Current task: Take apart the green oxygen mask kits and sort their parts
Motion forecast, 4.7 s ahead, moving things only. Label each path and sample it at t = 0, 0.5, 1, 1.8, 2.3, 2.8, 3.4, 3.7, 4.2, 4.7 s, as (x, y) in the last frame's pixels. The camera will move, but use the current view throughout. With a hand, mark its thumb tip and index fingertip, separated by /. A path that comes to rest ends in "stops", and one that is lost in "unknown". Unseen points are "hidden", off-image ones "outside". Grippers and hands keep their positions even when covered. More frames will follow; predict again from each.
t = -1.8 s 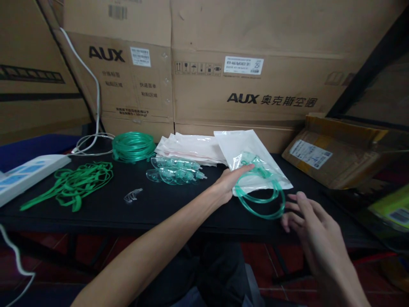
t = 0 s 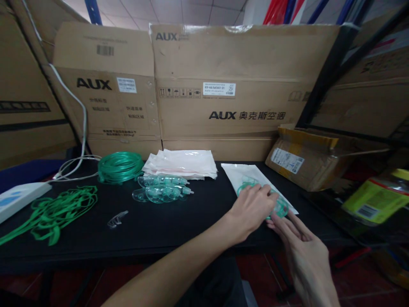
white packaging pouch: (258, 186) (263, 186) (261, 189) (254, 189) (270, 194) (273, 192) (276, 181) (272, 178) (268, 173) (266, 174)
oxygen mask with coiled green tubing: (263, 195) (263, 190) (261, 191) (250, 192) (259, 190) (260, 182) (264, 174) (261, 173) (261, 168) (256, 169)
left hand: (269, 205)/(271, 202) (273, 209)/(275, 206) (275, 202)/(277, 200) (281, 212)/(279, 207) (292, 218)/(290, 216) (286, 218)/(288, 209) (268, 202)/(272, 188) (273, 204)/(275, 193) (276, 225)/(275, 209) (238, 237)/(240, 232)
right hand: (272, 215)/(284, 208) (274, 209)/(282, 202) (276, 211)/(284, 207) (271, 211)/(270, 207) (269, 208)/(269, 207) (272, 192)/(271, 187) (338, 181)/(327, 175) (262, 173)/(265, 163) (251, 175)/(260, 167) (230, 172)/(230, 169)

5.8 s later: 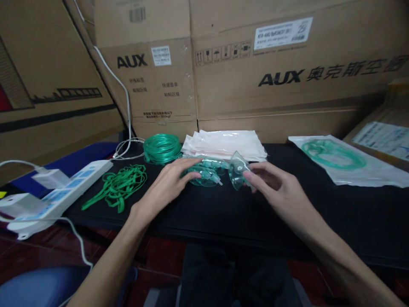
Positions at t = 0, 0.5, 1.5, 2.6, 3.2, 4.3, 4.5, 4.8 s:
clear green oxygen mask: (239, 171) (247, 195) (246, 199) (248, 200) (245, 202) stops
left hand: (199, 171)/(202, 160) (173, 207)/(172, 189) (176, 204)/(181, 187) (177, 205)/(181, 194) (191, 213)/(191, 201) (177, 201)/(177, 201) (177, 199)/(177, 199) (172, 196)/(174, 199)
right hand: (244, 175)/(244, 175) (252, 196)/(250, 199) (252, 201)/(250, 203) (253, 200)/(251, 203) (251, 201)/(248, 206) stops

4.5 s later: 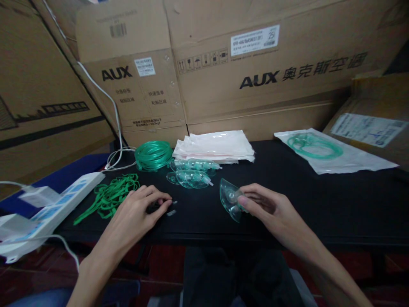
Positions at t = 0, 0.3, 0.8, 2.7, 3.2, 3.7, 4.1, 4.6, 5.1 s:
clear green oxygen mask: (232, 200) (232, 200) (232, 198) (232, 202) (232, 202) (231, 201) (230, 200) (248, 196) (248, 200)
small metal nose clip: hidden hidden hidden (203, 204) (203, 207) (198, 208) (216, 200) (230, 191) (230, 196)
left hand: (170, 203)/(171, 203) (165, 201)/(167, 203) (153, 209)/(160, 203) (199, 209)/(198, 205) (201, 211)/(201, 205) (201, 212)/(200, 202) (219, 206)/(221, 192) (236, 198)/(236, 188) (237, 203)/(237, 189)

